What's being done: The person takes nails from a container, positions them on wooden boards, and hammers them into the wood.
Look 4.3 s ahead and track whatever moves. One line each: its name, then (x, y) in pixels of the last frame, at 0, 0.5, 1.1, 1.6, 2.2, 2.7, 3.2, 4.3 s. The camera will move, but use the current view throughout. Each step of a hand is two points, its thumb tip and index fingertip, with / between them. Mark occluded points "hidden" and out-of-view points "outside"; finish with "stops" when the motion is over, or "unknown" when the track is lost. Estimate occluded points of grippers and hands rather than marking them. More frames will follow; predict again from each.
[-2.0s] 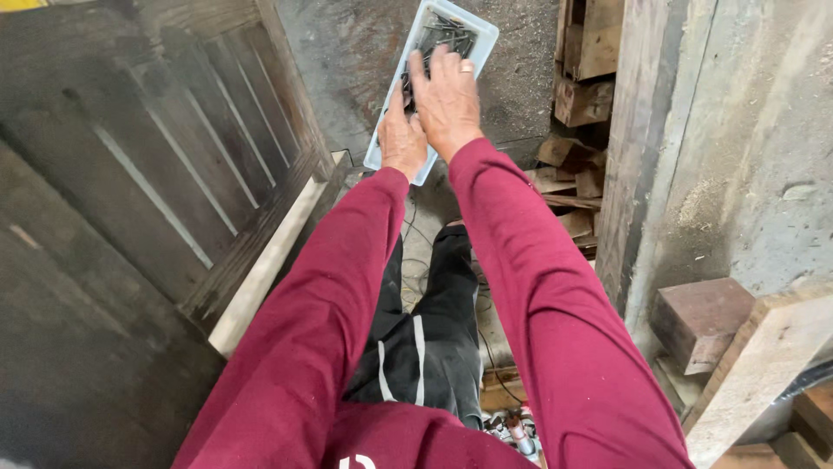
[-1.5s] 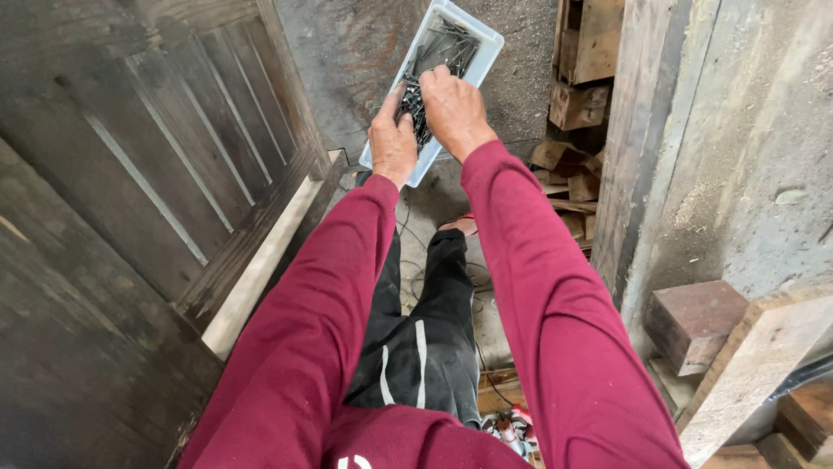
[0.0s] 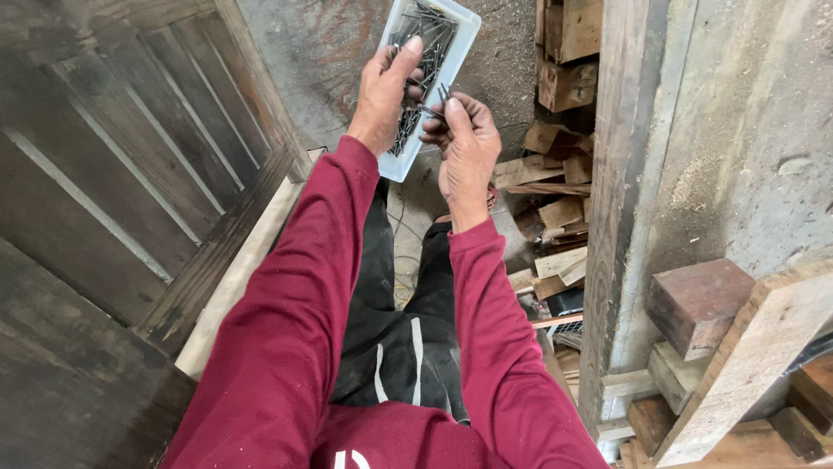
bunch of dark nails: (409, 81) (410, 91) (403, 89) (417, 98) (414, 92) (551, 240) (673, 437) (755, 465)
claw hammer with black grip: (812, 352) (812, 352) (812, 352) (812, 352) (812, 352) (812, 352) (812, 352) (795, 355)
left hand: (413, 44)/(416, 56) (392, 46)/(414, 71) (375, 31)/(400, 63) (389, 33)/(405, 71) (383, 41)/(414, 68) (548, 161)/(563, 211) (706, 400)/(709, 409) (761, 468)/(762, 464)
right hand: (456, 104)/(454, 99) (436, 95)/(437, 86) (443, 115)/(442, 103) (417, 116)/(416, 123) (434, 131)/(435, 130) (547, 275)/(570, 275) outside (756, 365)/(793, 373)

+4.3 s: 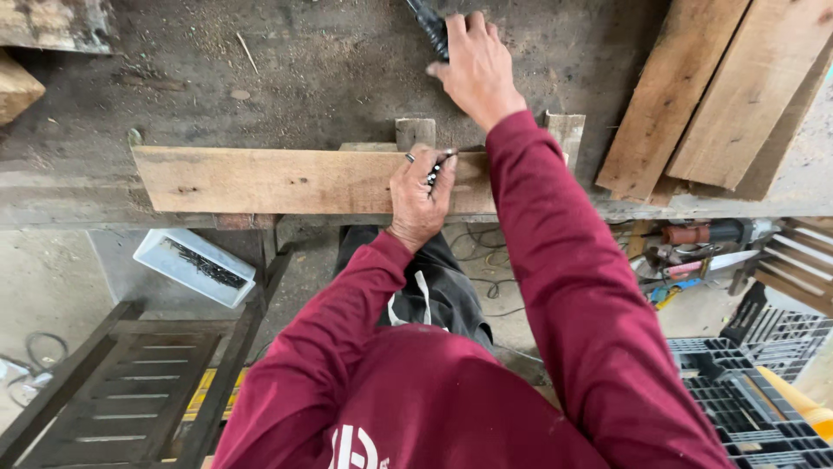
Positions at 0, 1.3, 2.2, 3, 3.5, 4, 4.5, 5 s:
bunch of dark nails: (436, 169) (528, 173) (544, 168) (539, 175) stops
claw hammer with black grip: (427, 20) (531, 285) (451, 272) (470, 270) (493, 278) (500, 268) (521, 266) (551, 267)
left hand: (451, 159)/(450, 155) (543, 166)/(547, 159) (542, 173)/(548, 161) (551, 174)/(550, 168) (548, 172)/(547, 165) (551, 183)/(554, 174) stops
right hand: (433, 67)/(453, 21) (526, 326)/(522, 325) (459, 304)/(451, 302) (489, 300)/(482, 297) (506, 313)/(499, 310) (495, 306)/(502, 309) (506, 298)/(513, 301) (524, 301)/(530, 310)

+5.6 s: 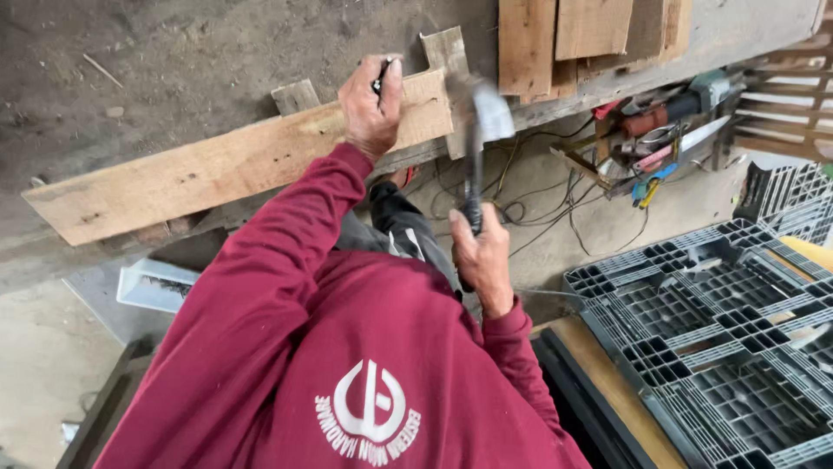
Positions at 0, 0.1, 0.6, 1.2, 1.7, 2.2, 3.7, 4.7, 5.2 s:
bunch of dark nails: (381, 77) (382, 78) (379, 78) (379, 76) (385, 92) (392, 134) (338, 102) (342, 103) (314, 213)
claw hammer with black grip: (474, 176) (551, 183) (668, 306) (482, 181) (452, 169) (451, 193) (644, 397) (438, 175) (471, 61)
left hand: (393, 64)/(395, 60) (395, 63)/(398, 53) (389, 63)/(392, 43) (393, 63)/(391, 32) (413, 90)/(409, 84) (404, 138)/(405, 126) (347, 87)/(347, 79) (355, 91)/(357, 82) (324, 198)/(339, 207)
right hand: (454, 210)/(465, 220) (481, 228)/(477, 227) (552, 305)/(542, 256) (450, 208)/(465, 209) (440, 208)/(452, 217) (441, 237)/(448, 245) (510, 331)/(494, 288) (423, 220)/(427, 229) (475, 122)/(491, 96)

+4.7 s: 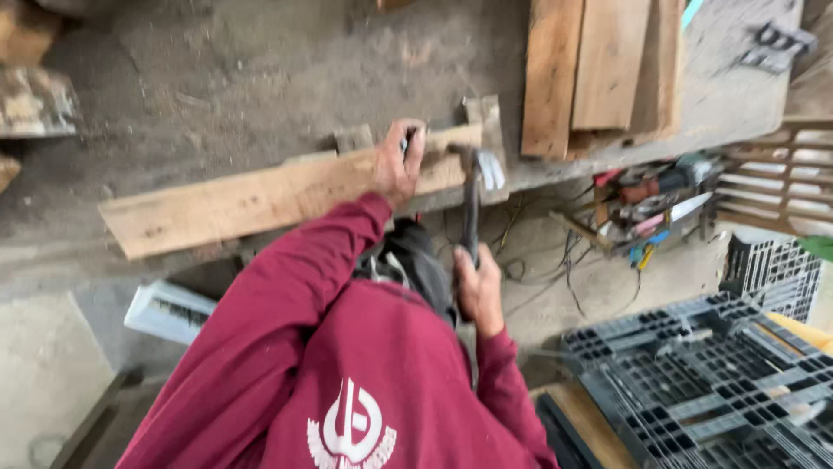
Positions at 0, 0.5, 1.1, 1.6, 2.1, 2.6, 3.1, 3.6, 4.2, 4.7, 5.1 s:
bunch of dark nails: (405, 143) (361, 238) (228, 269) (178, 269) (116, 269) (92, 257) hidden hidden hidden hidden hidden
claw hammer with black grip: (471, 215) (505, 123) (506, 148) stops
long pale wooden plank: (293, 190) (293, 190) (293, 190) (298, 201) (283, 200) (224, 197) (275, 201) (301, 195) (301, 198) (321, 200) (340, 192)
reddish-brown wooden block: (213, 247) (213, 247) (213, 247) (213, 247) (230, 246) (100, 214) (98, 236) (98, 236) (98, 236) hidden hidden
grey wooden support block: (354, 141) (354, 141) (354, 141) (362, 174) (356, 180) (356, 180) (356, 180) (376, 163) (370, 170) (361, 158) (366, 151)
left hand: (419, 134)/(419, 128) (373, 225)/(383, 235) (255, 251)/(193, 254) (224, 253)/(202, 234) (141, 251)/(139, 246) (122, 239)/(112, 236) (320, 204)/(302, 153) (326, 220)/(301, 166) (328, 216)/(308, 162) (339, 225)/(311, 163) (340, 225)/(315, 164)
right hand: (459, 252)/(461, 262) (508, 171)/(523, 151) (346, 261)/(339, 235) (338, 225)/(352, 215) (247, 249)/(248, 221) (150, 235)/(155, 184) (345, 228)/(367, 197) (370, 192)/(351, 189) (353, 213)/(351, 185) (326, 210)/(334, 164) (327, 213)/(324, 167)

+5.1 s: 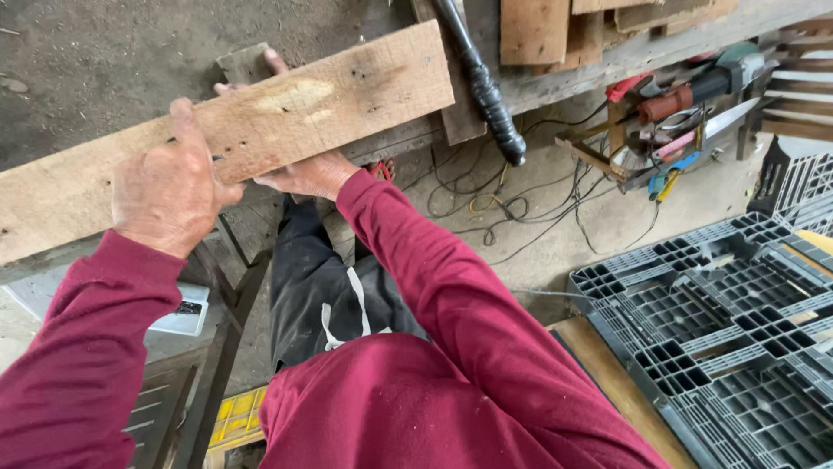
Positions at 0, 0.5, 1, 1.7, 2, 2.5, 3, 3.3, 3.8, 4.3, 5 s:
bunch of dark nails: hidden hidden hidden hidden hidden (152, 180) (213, 252) (229, 246) (243, 233) (179, 222) (186, 137)
claw hammer with black grip: (474, 68) (474, 68) (474, 68) (474, 68) (474, 68) (474, 68) (462, 29) (487, 6) (368, 179) (313, 196) (302, 199)
long pale wooden plank: (208, 143) (219, 136) (222, 137) (237, 127) (239, 128) (220, 134) stops
grey wooden support block: (254, 74) (253, 66) (268, 57) (246, 67) (247, 71) (275, 123) stops
left hand: (242, 187)/(176, 102) (247, 190)/(171, 99) (259, 174)/(196, 95) (207, 184)/(125, 97) (202, 180)/(145, 101) (180, 184)/(125, 147) (190, 231)/(205, 212) (218, 234)/(226, 204) (232, 223)/(244, 199) (180, 202)/(188, 201) (205, 122)/(206, 114)
right hand: (231, 172)/(203, 106) (229, 169)/(208, 109) (236, 171)/(215, 89) (253, 159)/(238, 82) (259, 160)/(256, 79) (286, 174)/(294, 109) (467, 122)/(489, 58) (501, 95)/(509, 55) (374, 256)/(369, 239) (322, 264)/(331, 262) (308, 272)/(315, 270)

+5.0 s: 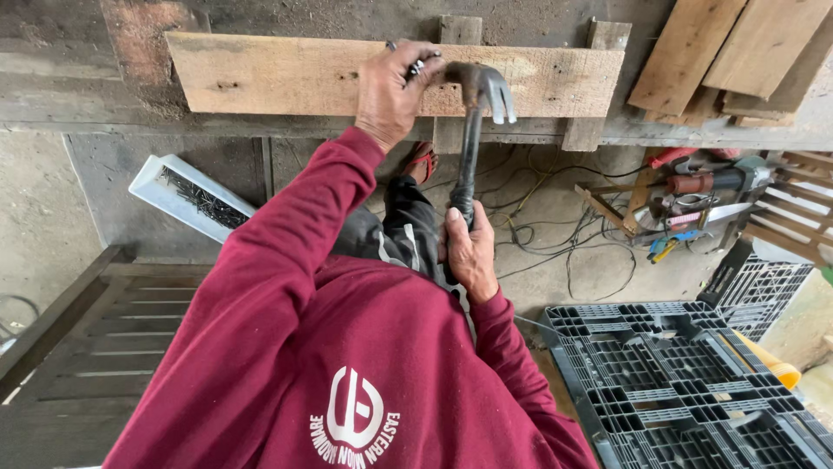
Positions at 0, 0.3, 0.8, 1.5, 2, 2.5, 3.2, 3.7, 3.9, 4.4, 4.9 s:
bunch of dark nails: (416, 66) (419, 74) (428, 78) (374, 23) (369, 29) (367, 35) (351, 27) (356, 19) (360, 29) stops
claw hammer with black grip: (470, 150) (479, 153) (489, 151) (501, 151) (498, 143) (529, 136) (490, 146) (529, 98) (698, 139) (812, 179) (814, 192)
left hand: (443, 60)/(441, 54) (443, 70)/(441, 60) (448, 73)/(442, 62) (382, 1)/outside (377, 15)/(373, 10) (371, 21)/(374, 21) (355, 5)/(362, 8) (372, 10)/(378, 15) (363, 9)/(365, 11) (368, 6)/(368, 14) (369, 13)/(373, 13)
right hand: (452, 210)/(450, 211) (463, 209)/(464, 213) (475, 216)/(477, 214) (491, 194)/(495, 196) (497, 199)/(498, 200) (515, 187)/(508, 189) (503, 200)/(511, 197) (534, 151)/(551, 147) (586, 234)/(576, 188) (626, 207)/(613, 179) (632, 247)/(611, 205)

